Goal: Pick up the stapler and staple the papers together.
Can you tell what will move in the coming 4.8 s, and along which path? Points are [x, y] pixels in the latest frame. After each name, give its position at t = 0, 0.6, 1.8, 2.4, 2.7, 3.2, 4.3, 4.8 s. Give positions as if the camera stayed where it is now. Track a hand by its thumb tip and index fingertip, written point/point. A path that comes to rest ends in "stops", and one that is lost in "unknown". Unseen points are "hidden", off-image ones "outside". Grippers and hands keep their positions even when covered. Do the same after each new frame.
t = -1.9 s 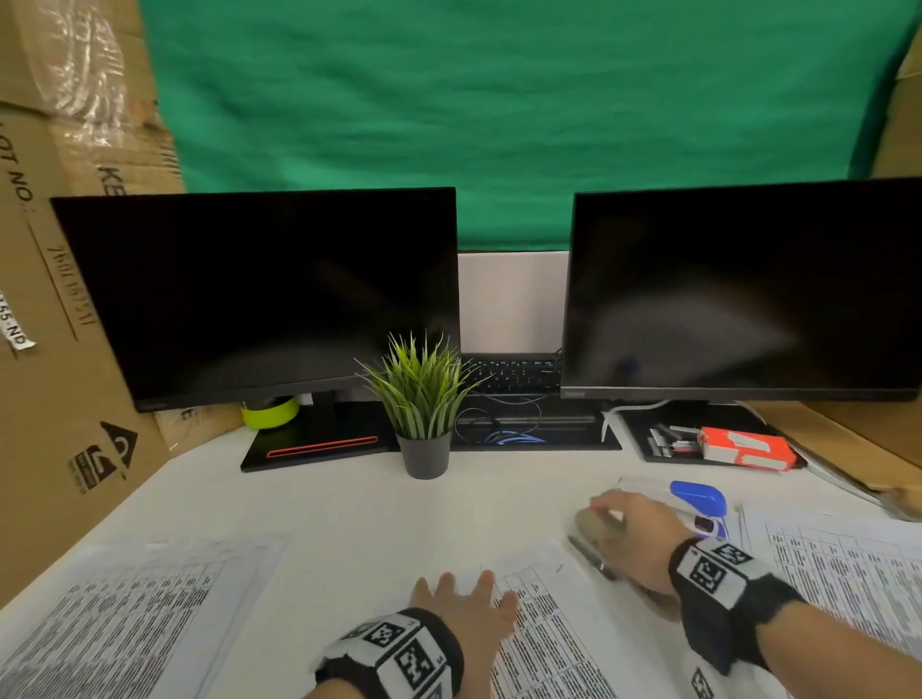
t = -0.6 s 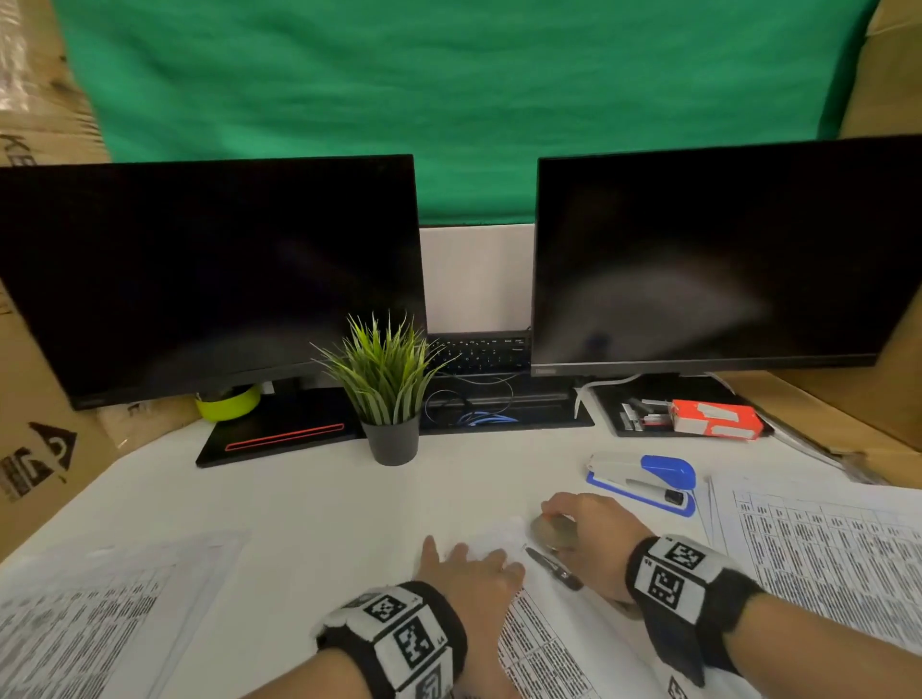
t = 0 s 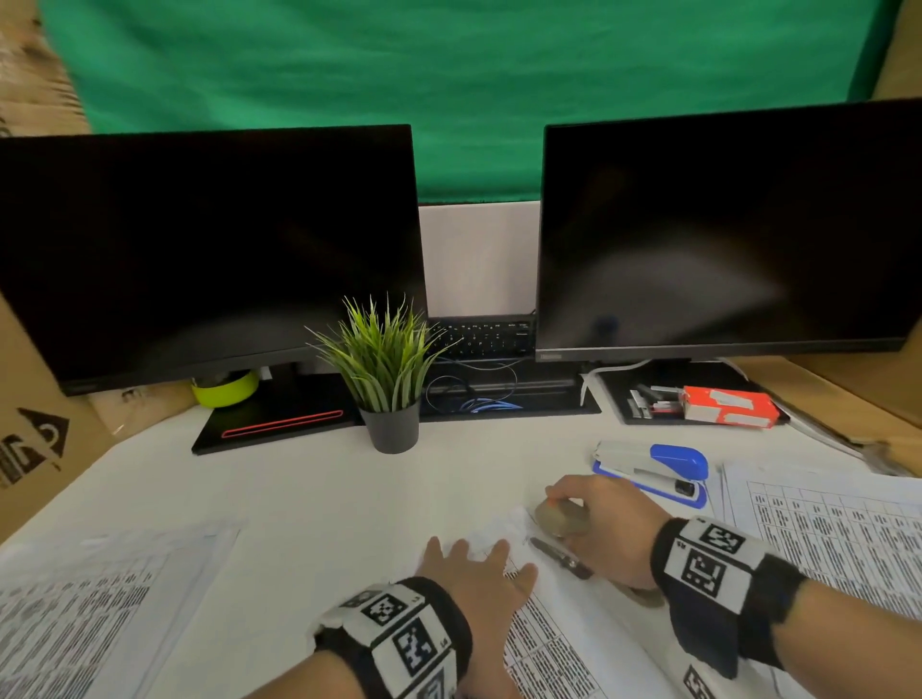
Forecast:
beige stapler: [576, 538] [544, 526] [542, 493] [531, 529] [524, 519] [516, 524] [546, 562] [554, 581]
set of printed papers: [562, 641] [562, 641] [562, 641] [562, 641] [562, 641] [562, 641] outside outside
left hand: [523, 610]/[512, 550] [503, 631]/[523, 560] [471, 567]/[480, 525] [479, 576]/[486, 528] [484, 572]/[490, 528] [481, 574]/[487, 530] outside/[351, 609] [385, 607]/[354, 534]
right hand: [571, 530]/[541, 494] [539, 532]/[529, 491] [541, 487]/[521, 444] [530, 536]/[525, 502] [527, 528]/[518, 486] [516, 535]/[514, 496] [522, 540]/[519, 483] [545, 588]/[539, 502]

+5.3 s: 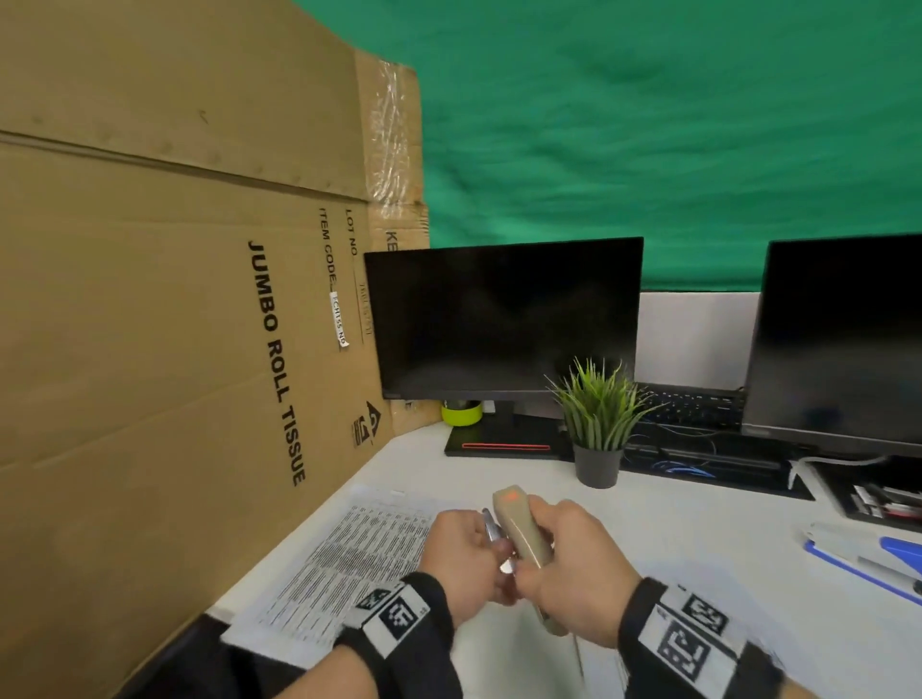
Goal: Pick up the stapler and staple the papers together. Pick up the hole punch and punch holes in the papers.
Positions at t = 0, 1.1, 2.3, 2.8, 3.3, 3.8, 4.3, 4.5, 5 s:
beige stapler: [524, 543] [394, 612] [911, 588] stops
blue and white stapler: [872, 559] hidden [884, 525] [900, 527] outside outside outside [918, 333] outside
set of printed papers: [706, 613] [706, 613] [729, 611] [751, 590] [810, 553] [796, 550] [876, 578] [882, 583] [857, 569]
left hand: [507, 552]/[507, 546] outside [615, 601]/[616, 585] [635, 509]/[625, 508] [648, 397]/[632, 390] [649, 449]/[658, 422] [755, 462]/[759, 454] [759, 469]/[776, 459] [694, 455]/[705, 450]
right hand: [512, 573]/[512, 547] [420, 624]/[421, 621] [904, 542]/outside [857, 580]/[824, 534] [866, 531]/[850, 488] outside [893, 305]/[869, 361] [859, 296]/[853, 353] outside

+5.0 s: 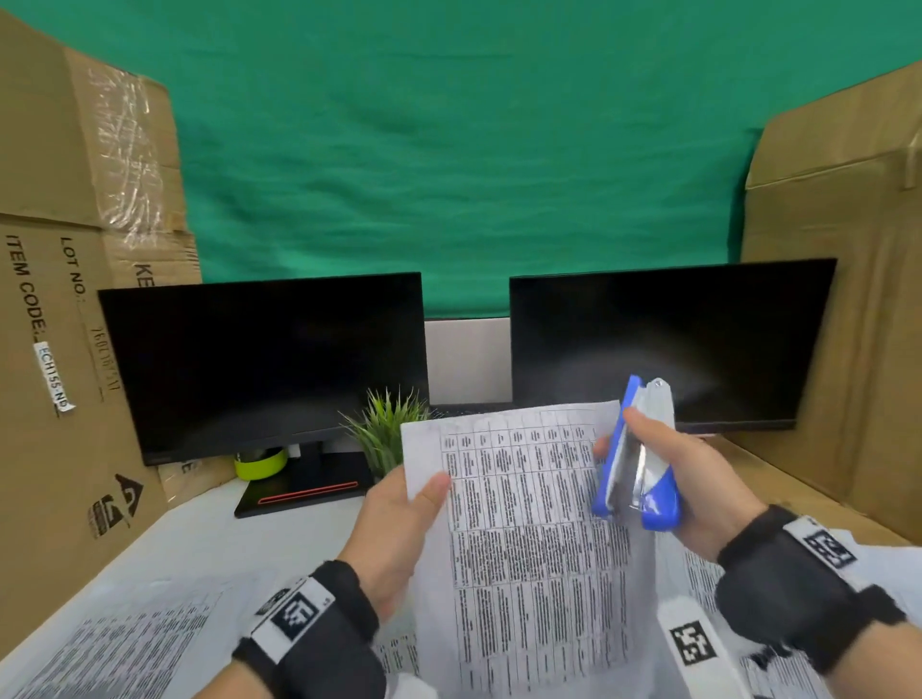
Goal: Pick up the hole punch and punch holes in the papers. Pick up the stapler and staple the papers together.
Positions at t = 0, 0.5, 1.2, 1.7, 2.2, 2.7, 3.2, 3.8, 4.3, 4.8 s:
beige stapler: [596, 551] [596, 551] [596, 551] [596, 551] [596, 551] [596, 551] [596, 551] [596, 551] [596, 551] [594, 503]
blue and white stapler: [638, 455] [657, 517] [553, 608] [591, 445] [630, 398] [574, 334] [628, 453] [758, 502] [498, 606] [506, 565]
set of printed papers: [529, 555] [481, 654] [482, 652] [460, 457] [484, 541] [510, 557] [524, 554] [780, 626] hidden hidden
set of printed papers: [122, 644] [122, 644] [122, 644] [122, 644] [122, 644] [122, 644] [122, 644] [122, 644] outside [261, 673]
left hand: [440, 476]/[454, 468] [421, 663]/[379, 613] [420, 624]/[438, 617] [397, 415]/[382, 380] [421, 483]/[432, 446] [460, 493]/[477, 464] [442, 512]/[455, 488] [319, 587]/[307, 592] [199, 666]/[172, 665] [307, 658]/[292, 641]
right hand: [624, 412]/[600, 438] [626, 497]/[635, 536] [531, 593]/[532, 603] [565, 431]/[557, 425] [583, 392]/[592, 379] [542, 313]/[548, 353] [602, 416]/[590, 443] [718, 466]/[757, 522] [467, 579]/[492, 559] [536, 526]/[548, 524]

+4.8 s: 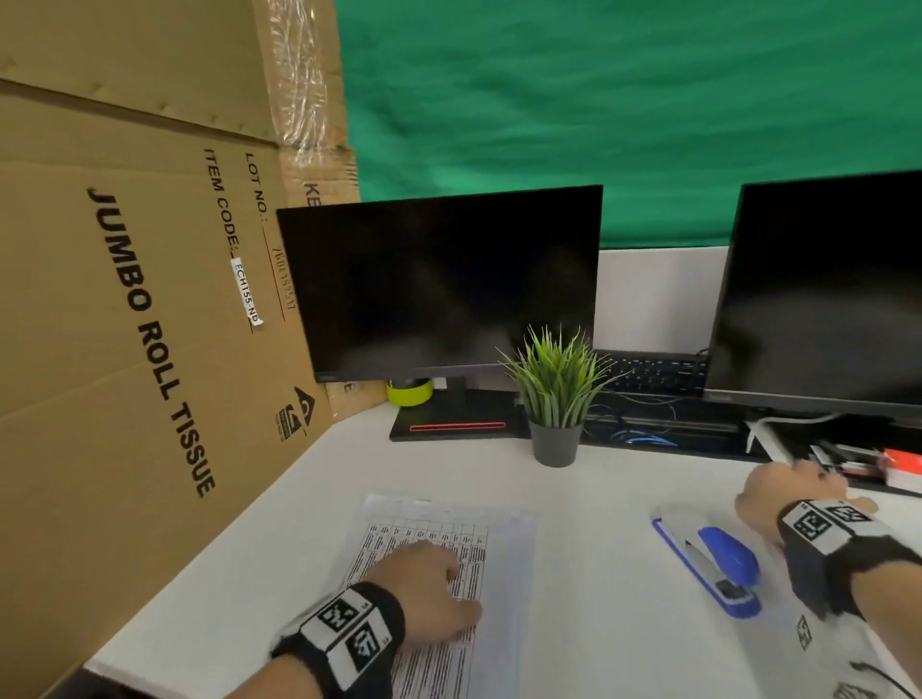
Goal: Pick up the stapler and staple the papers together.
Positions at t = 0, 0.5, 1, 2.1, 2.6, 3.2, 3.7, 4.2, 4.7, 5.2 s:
beige stapler: [859, 506] [766, 461] [530, 592] [510, 536] [497, 564] [524, 581] [541, 568] [542, 568] [533, 562] [549, 547]
set of printed papers: [432, 605] [616, 642] [528, 641] stops
left hand: [480, 606]/[458, 579] [600, 659]/[558, 613] [481, 676]/[464, 571] [468, 617]/[473, 567] [472, 633]/[483, 571] [442, 652]/[450, 576] [492, 671]/[465, 556] [519, 687]/[503, 561] [518, 690]/[511, 565] [503, 652]/[507, 566]
right hand: [744, 514]/[758, 513] [756, 463]/[755, 414] [550, 609]/[521, 585] [527, 537]/[515, 524] [515, 571]/[502, 545] [535, 575]/[512, 558] [556, 567]/[539, 572] [561, 573]/[541, 554] [558, 574]/[540, 541] [562, 541]/[545, 538]

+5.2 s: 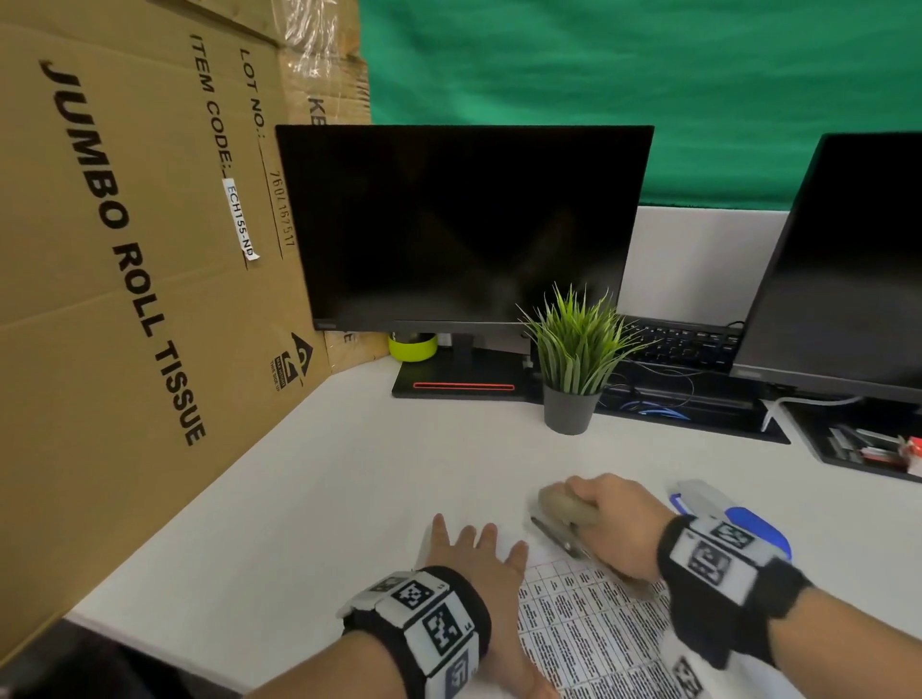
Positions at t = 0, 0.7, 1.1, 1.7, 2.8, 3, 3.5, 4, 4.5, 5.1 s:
beige stapler: [573, 520] [574, 518] [561, 537] [620, 559] [586, 492] [627, 534] [581, 523] [619, 531] [589, 487] [629, 526]
left hand: [513, 621]/[518, 534] [513, 634]/[518, 533] [517, 610]/[516, 531] [588, 692]/[555, 525] [558, 663]/[554, 533] [556, 628]/[559, 532] [567, 698]/[582, 544] [577, 618]/[548, 547] [530, 657]/[557, 558] [537, 662]/[568, 566]
right hand: [583, 513]/[563, 508] [593, 519]/[570, 518] [583, 554]/[562, 514] [641, 560]/[630, 562] [598, 498]/[587, 488] [636, 540]/[612, 516] [599, 547]/[587, 502] [633, 534]/[620, 512] [597, 499]/[590, 477] [646, 533]/[623, 500]

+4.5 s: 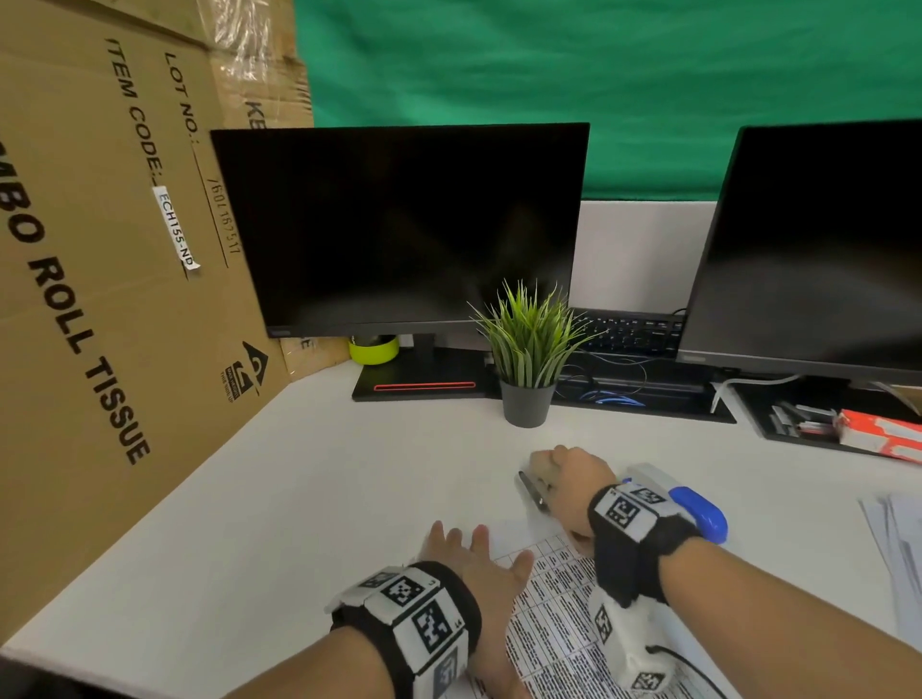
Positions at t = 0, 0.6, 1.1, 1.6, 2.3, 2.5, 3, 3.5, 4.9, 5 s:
beige stapler: [542, 478] [580, 513] [613, 511] [587, 513] [616, 519] [592, 490] [615, 512] [597, 497] [648, 604] [651, 608]
left hand: [485, 649]/[513, 550] [492, 653]/[522, 557] [565, 672]/[535, 539] [584, 674]/[564, 526] [584, 672]/[562, 523] [579, 673]/[566, 525] [571, 670]/[559, 526] [580, 673]/[562, 526] [475, 594]/[439, 574] [478, 601]/[440, 578]
right hand: [549, 489]/[543, 468] [596, 518]/[575, 489] [622, 509]/[601, 484] [605, 529]/[587, 498] [630, 528]/[617, 498] [603, 506]/[596, 478] [625, 507]/[611, 488] [610, 511]/[604, 485] [632, 590]/[606, 554] [633, 591]/[610, 555]

